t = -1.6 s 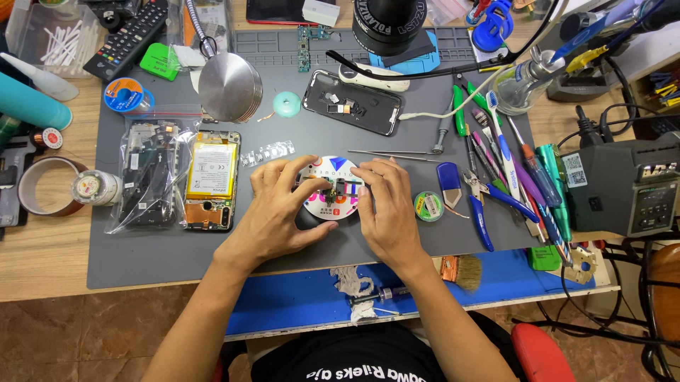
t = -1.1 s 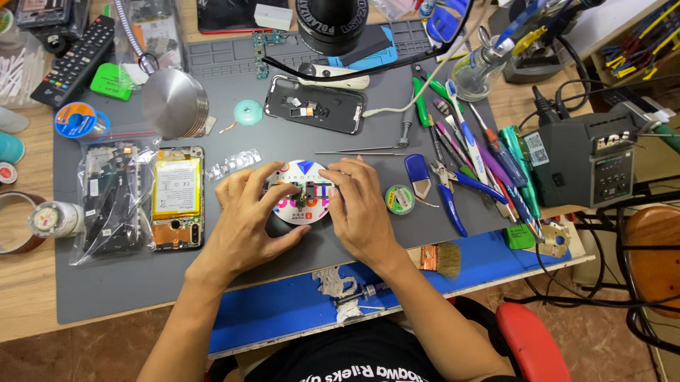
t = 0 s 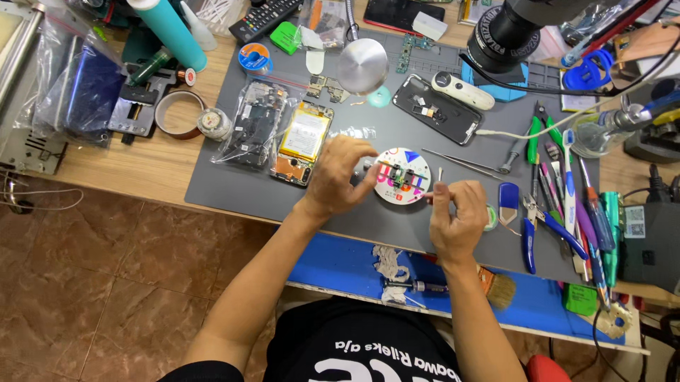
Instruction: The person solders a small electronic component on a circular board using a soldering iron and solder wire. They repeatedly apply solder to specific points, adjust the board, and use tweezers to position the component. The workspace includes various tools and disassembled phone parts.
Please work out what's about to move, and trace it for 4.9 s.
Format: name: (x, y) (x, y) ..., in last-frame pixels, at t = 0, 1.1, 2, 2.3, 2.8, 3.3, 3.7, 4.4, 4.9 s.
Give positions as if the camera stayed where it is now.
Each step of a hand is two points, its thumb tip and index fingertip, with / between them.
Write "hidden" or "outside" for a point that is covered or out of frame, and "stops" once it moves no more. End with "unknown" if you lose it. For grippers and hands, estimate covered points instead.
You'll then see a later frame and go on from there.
blue solder wire spool: (255, 59) (255, 59) (255, 59) (255, 59) (254, 51) (307, 102) (304, 125) (352, 151) (356, 194)
left hand: (378, 165)/(378, 154) (347, 145)/(358, 137) (360, 174)/(369, 170) (289, 111)/(280, 94) (261, 67)/(244, 33) (318, 124)/(291, 80) (304, 147)/(285, 112) (354, 169)/(336, 138) (348, 215)/(374, 179)
right hand: (439, 182)/(433, 201) (456, 183)/(451, 175) (426, 186)/(427, 201) (425, 184)/(428, 204) (435, 184)/(431, 204) (390, 185)/(421, 142) (341, 188)/(333, 183) (385, 206)/(378, 205) (392, 193)/(392, 191)

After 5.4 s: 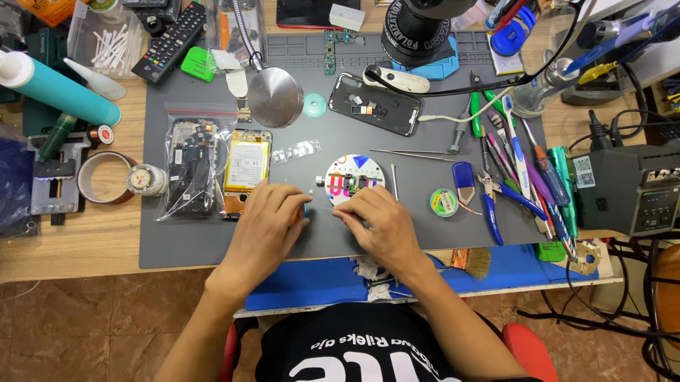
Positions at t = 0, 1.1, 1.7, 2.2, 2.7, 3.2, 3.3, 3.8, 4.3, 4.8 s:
blue solder wire spool: (299, 213) hidden (300, 196) stops
green and black soldering iron: outside outside outside outside (557, 212) outside outside outside outside outside
left hand: (302, 220)/(307, 200) (327, 180)/(330, 178) (343, 170)/(343, 171) (334, 169)/(335, 172) (325, 178)/(327, 175) (374, 204)/(384, 178) (406, 219)/(417, 199) (430, 227)/(444, 213) (428, 227)/(441, 211) (426, 229)/(438, 211)
right hand: (337, 211)/(337, 211) (547, 170)/(545, 161) outside outside (557, 208)/(544, 206) outside outside outside outside outside

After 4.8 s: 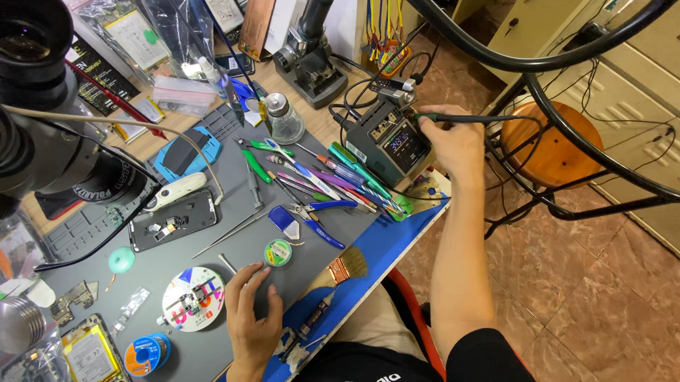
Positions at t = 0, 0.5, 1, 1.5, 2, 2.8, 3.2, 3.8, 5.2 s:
green and black soldering iron: (441, 117) (464, 148) (274, 254) (215, 289) (207, 292) (230, 281) (230, 293) (222, 306) (219, 306)
left hand: (272, 288)/(266, 269) (266, 293)/(264, 276) (163, 341)/(143, 329) (182, 314)/(174, 316) (174, 320)/(168, 315) (169, 318)/(163, 314) (174, 315)/(169, 312) stops
right hand: (423, 120)/(418, 112) (459, 138)/(455, 141) (261, 256)/(268, 247) (204, 296)/(191, 285) (193, 308)/(183, 300) (217, 281)/(209, 273) (211, 294)/(207, 285) (204, 309)/(203, 303) (197, 310)/(194, 303)

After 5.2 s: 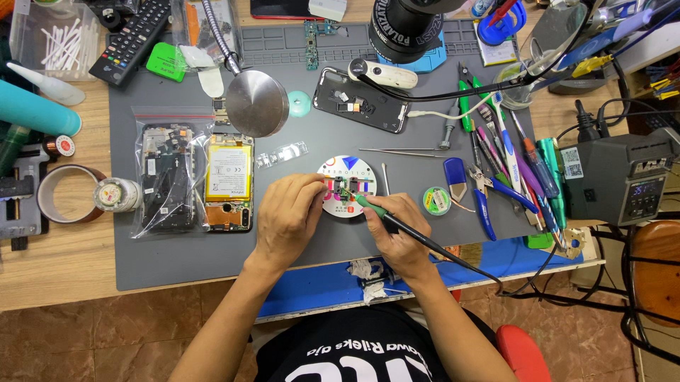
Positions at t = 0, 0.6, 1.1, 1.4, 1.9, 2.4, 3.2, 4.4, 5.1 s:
green and black soldering iron: (389, 216) (389, 216) (389, 217) (388, 217) (393, 217) (392, 218) (390, 216) (389, 217) (412, 197)
right hand: (364, 205)/(366, 198) (364, 204)/(366, 197) (364, 205)/(366, 198) (363, 205)/(365, 198) (369, 206)/(371, 198) (370, 204)/(370, 198) (368, 205)/(368, 198) (367, 204)/(367, 198) (392, 186)/(394, 179)

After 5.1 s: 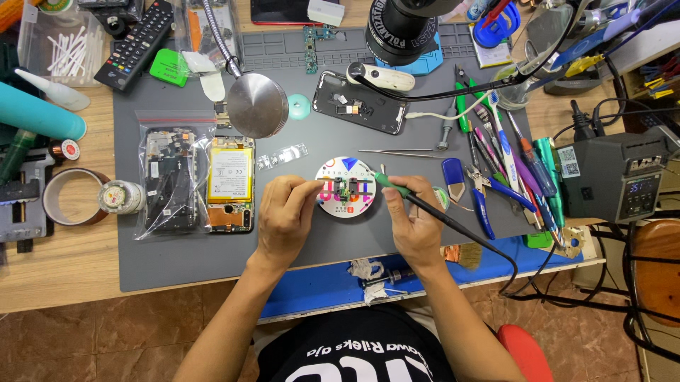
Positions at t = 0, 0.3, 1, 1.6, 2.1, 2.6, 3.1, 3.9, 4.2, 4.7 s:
green and black soldering iron: (410, 196) (406, 186) (393, 211) (391, 211) (390, 210) (397, 209) (403, 175) (406, 180) (400, 177) (398, 181)
left hand: (315, 187)/(321, 182) (317, 185)/(319, 181) (324, 188)/(325, 186) (323, 187)/(326, 186) (324, 188)/(327, 186) (321, 186)/(322, 183) (319, 185)/(324, 181) (315, 187)/(334, 183) (317, 187)/(325, 176) (329, 176)/(328, 174)
right hand: (390, 185)/(392, 179) (389, 179)/(390, 172) (374, 203)/(370, 198) (371, 203)/(367, 199) (371, 203)/(367, 198) (378, 202)/(376, 197) (388, 174)/(379, 172) (392, 175)/(387, 174) (385, 174)/(380, 173) (384, 175)/(380, 176)

